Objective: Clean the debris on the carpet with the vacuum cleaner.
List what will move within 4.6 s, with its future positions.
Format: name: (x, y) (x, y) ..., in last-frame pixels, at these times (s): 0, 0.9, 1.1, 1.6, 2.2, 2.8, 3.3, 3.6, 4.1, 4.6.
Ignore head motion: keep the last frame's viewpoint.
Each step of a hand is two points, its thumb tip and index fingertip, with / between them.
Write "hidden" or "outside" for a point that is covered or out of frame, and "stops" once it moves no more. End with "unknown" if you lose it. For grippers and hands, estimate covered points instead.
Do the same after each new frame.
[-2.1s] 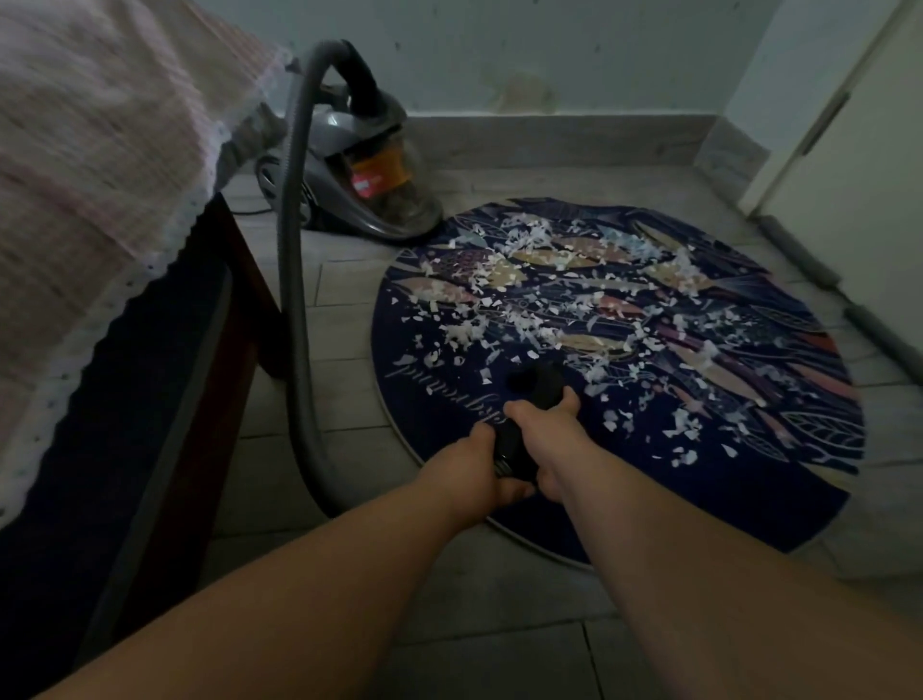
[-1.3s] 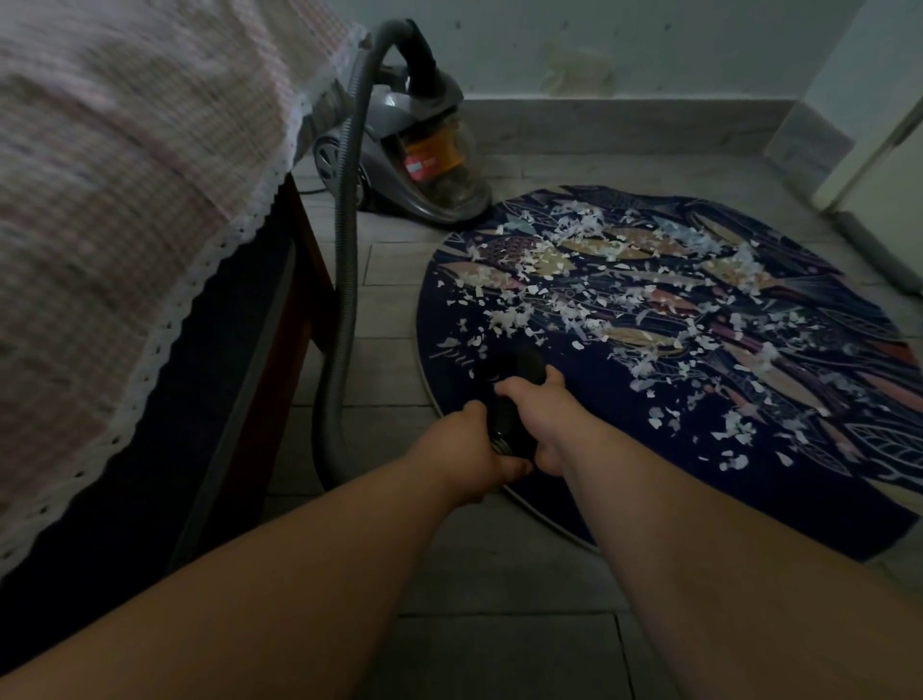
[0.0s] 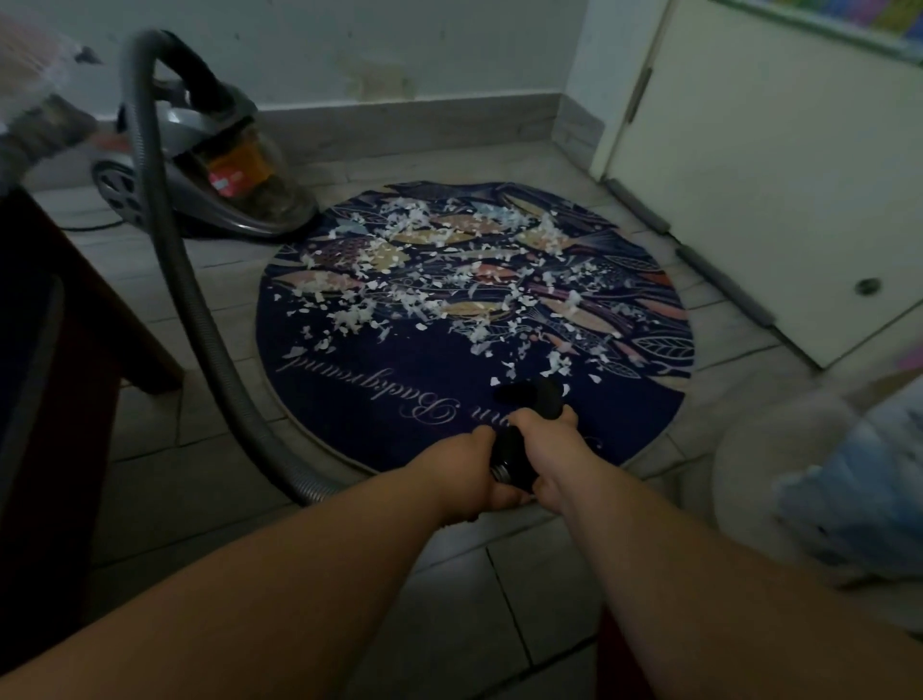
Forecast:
black vacuum nozzle with gray hose: (531, 408) (598, 422) (571, 413) (528, 405) (604, 409) (536, 384) (535, 397) (515, 394) (585, 394) (544, 377)
left hand: (530, 497)/(497, 458) (584, 504)/(554, 461) (564, 497)/(528, 460) (521, 488)/(490, 454) (593, 488)/(565, 446) (530, 462)/(501, 428) (530, 476)/(498, 442) (508, 478)/(477, 444) (573, 469)/(548, 434) (537, 453)/(509, 421)
right hand: (509, 421)/(554, 407) (573, 427)/(624, 420) (546, 419)/(596, 409) (510, 413)/(560, 403) (581, 418)/(638, 412) (514, 392)/(562, 382) (510, 403)/(556, 393) (494, 405)/(542, 393) (562, 405)/(616, 399) (523, 387)/(574, 377)

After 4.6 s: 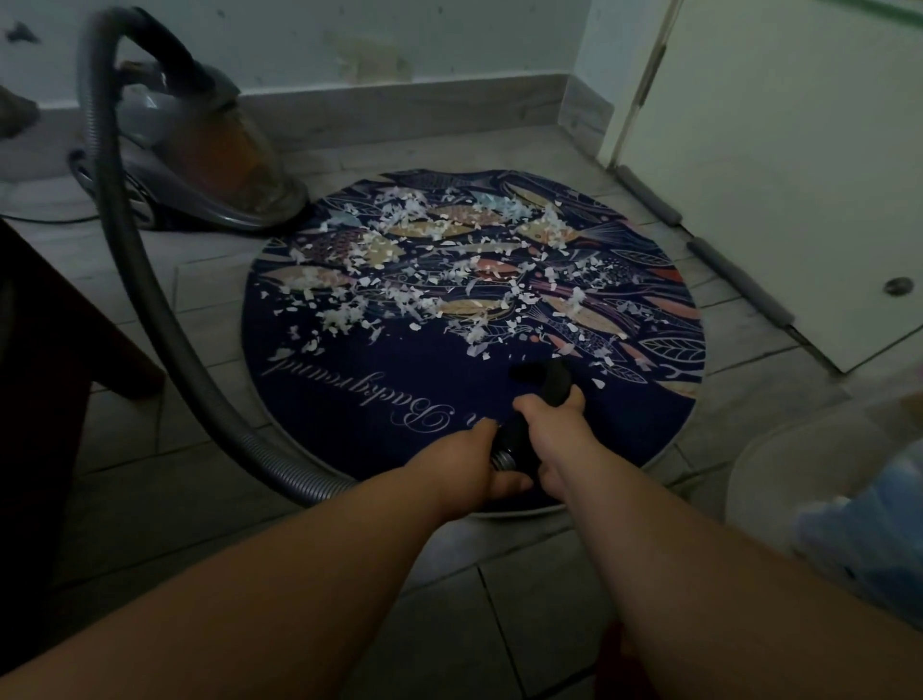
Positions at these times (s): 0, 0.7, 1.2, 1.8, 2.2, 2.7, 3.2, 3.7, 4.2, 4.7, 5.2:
black vacuum nozzle with gray hose: (539, 391) (627, 429) (640, 411) (577, 380) (517, 369) (480, 363) (487, 312) (385, 244) (388, 273) (388, 313) (364, 319)
left hand: (529, 480)/(500, 440) (614, 518)/(584, 471) (625, 490)/(591, 449) (565, 463)/(532, 426) (511, 450)/(479, 417) (477, 444)/(443, 414) (482, 408)/(436, 380) (383, 376)/(350, 334) (388, 374)/(359, 349) (387, 393)/(362, 376) (362, 398)/(337, 378)
right hand: (516, 402)/(573, 389) (599, 437)/(661, 432) (612, 418)/(673, 414) (552, 389)/(606, 379) (496, 379)/(550, 365) (459, 374)/(512, 357) (456, 325)/(509, 302) (348, 263)/(423, 239) (363, 285)/(418, 269) (370, 325)/(422, 304) (348, 334)/(399, 311)

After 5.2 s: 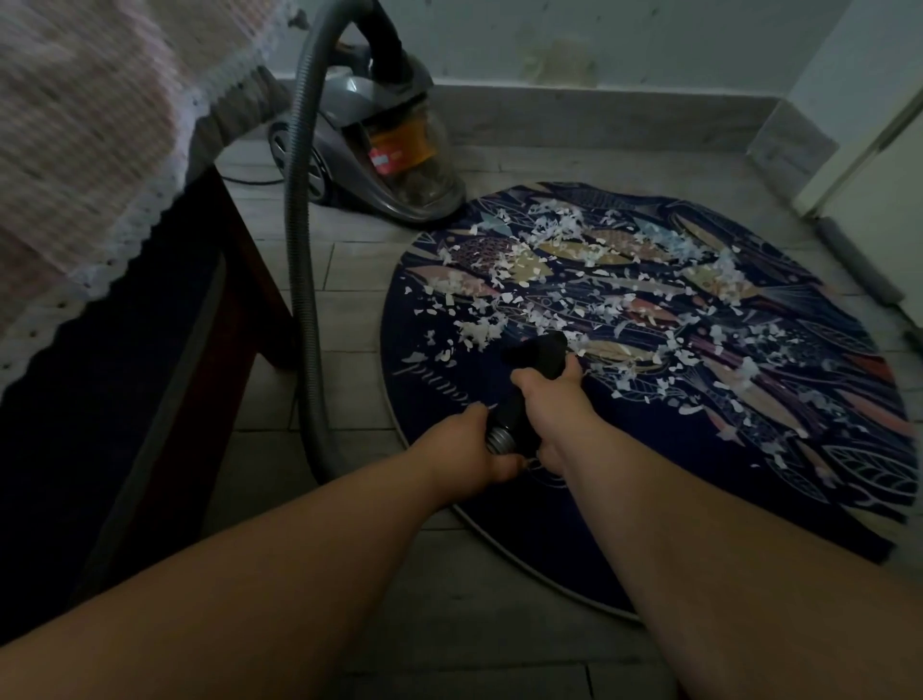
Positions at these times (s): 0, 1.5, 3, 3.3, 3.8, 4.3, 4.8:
black vacuum nozzle with gray hose: (537, 365) (501, 363) (620, 353) (587, 347) (530, 342) (489, 341) (553, 335)
left hand: (526, 462)/(495, 424) (502, 458)/(464, 427) (610, 444)/(575, 414) (581, 436)/(544, 405) (534, 434)/(497, 406) (496, 431)/(459, 407) (554, 424)/(515, 394)
right hand: (513, 375)/(567, 358) (480, 374)/(529, 351) (596, 363)/(638, 348) (562, 356)/(601, 341) (510, 354)/(553, 332) (463, 350)/(509, 329) (532, 346)/(572, 334)

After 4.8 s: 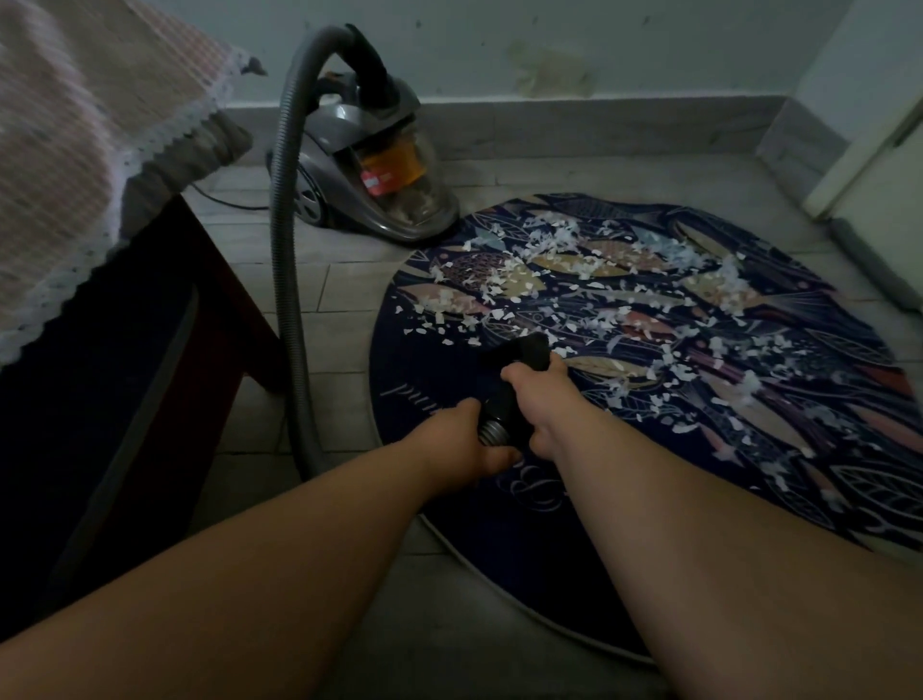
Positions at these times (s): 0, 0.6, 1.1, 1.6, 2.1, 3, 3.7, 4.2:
black vacuum nozzle with gray hose: (524, 361) (625, 363) (620, 356) (610, 357) (617, 361) (519, 348) (496, 347) (564, 340)
left hand: (519, 454)/(484, 422) (611, 456)/(574, 420) (594, 450)/(563, 414) (587, 450)/(555, 415) (599, 451)/(564, 418) (514, 437)/(480, 409) (490, 434)/(460, 412) (552, 425)/(521, 397)
right hand: (503, 372)/(550, 356) (601, 374)/(650, 361) (598, 368)/(652, 355) (586, 367)/(635, 355) (592, 370)/(643, 359) (497, 359)/(542, 339) (475, 361)/(520, 341) (544, 352)/(589, 337)

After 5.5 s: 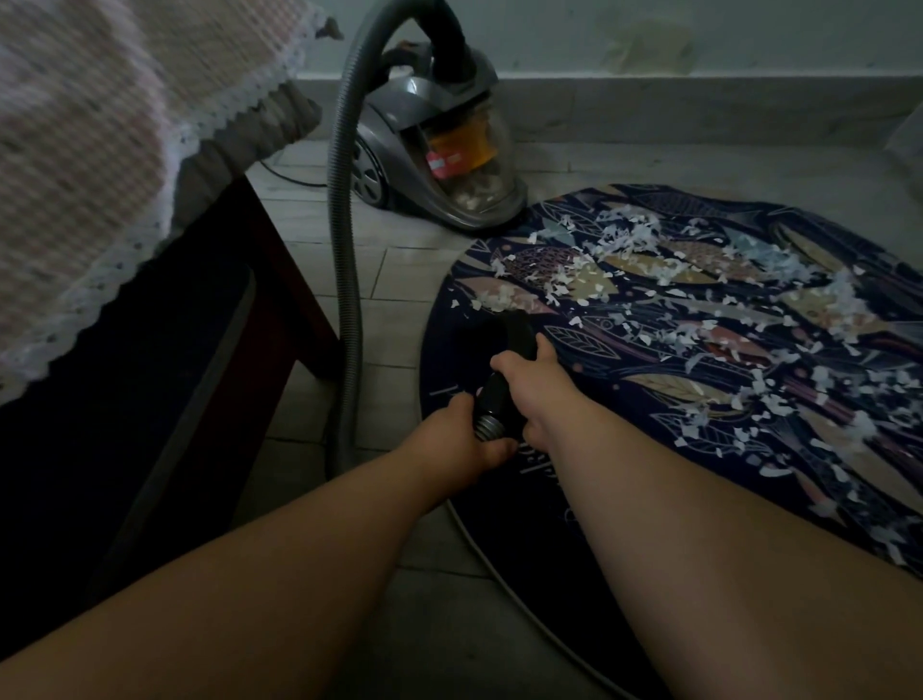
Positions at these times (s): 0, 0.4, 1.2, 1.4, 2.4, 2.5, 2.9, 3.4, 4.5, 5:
black vacuum nozzle with gray hose: (512, 346) (621, 346) (582, 329) (557, 324) (592, 315) (610, 315) (623, 308) (557, 295) (503, 289) (540, 299)
left hand: (516, 444)/(480, 406) (609, 441)/(571, 409) (572, 423)/(539, 400) (552, 418)/(519, 395) (581, 402)/(549, 382) (595, 402)/(563, 380) (606, 391)/(573, 369) (555, 377)/(521, 359) (519, 368)/(482, 356) (534, 383)/(501, 368)
right hand: (483, 361)/(532, 333) (593, 359)/(640, 340) (559, 346)/(605, 324) (522, 335)/(573, 312) (573, 326)/(618, 312) (590, 324)/(637, 313) (604, 319)/(651, 306) (532, 307)/(573, 286) (485, 304)/(506, 281) (510, 311)/(545, 296)

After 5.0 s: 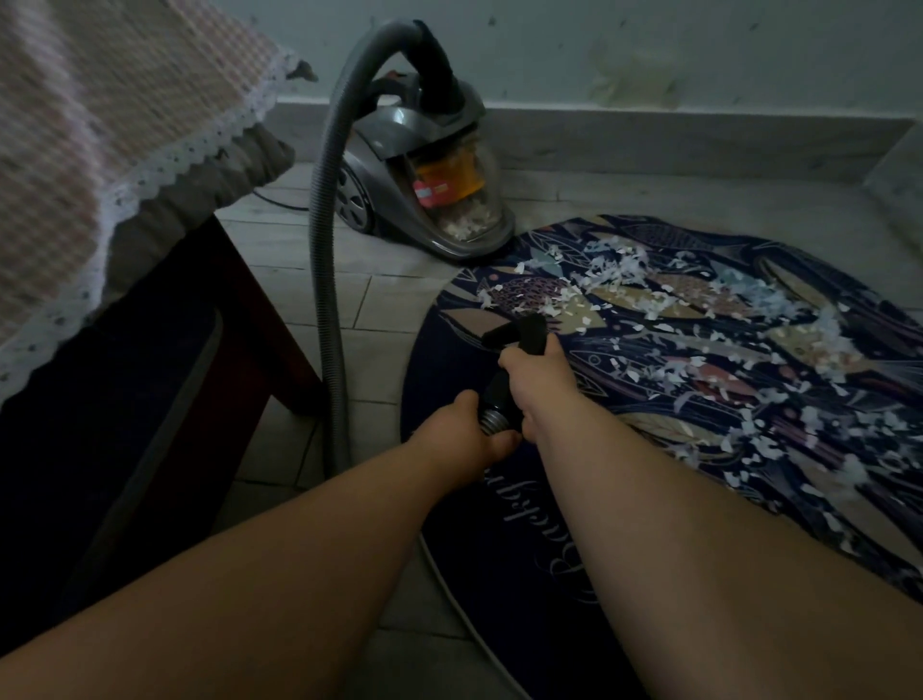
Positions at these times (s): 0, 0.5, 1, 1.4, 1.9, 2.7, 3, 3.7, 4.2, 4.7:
black vacuum nozzle with gray hose: (525, 343) (510, 357) (459, 345) (520, 350) (608, 426) (814, 659) (852, 670) (831, 621) (768, 551) (868, 646)
left hand: (518, 435)/(484, 417) (508, 449)/(474, 430) (472, 433)/(437, 411) (514, 442)/(479, 419) (588, 533)/(550, 486) outside/(700, 689) outside/(732, 698) outside/(718, 656) (719, 686)/(674, 602) outside/(746, 679)
right hand: (494, 355)/(531, 337) (486, 369)/(524, 341) (439, 363)/(459, 331) (497, 362)/(536, 339) (580, 427)/(635, 414) (770, 649)/(855, 654) (806, 660)/(898, 670) (786, 614)/(880, 621) (733, 550)/(802, 545) (816, 632)/(901, 640)

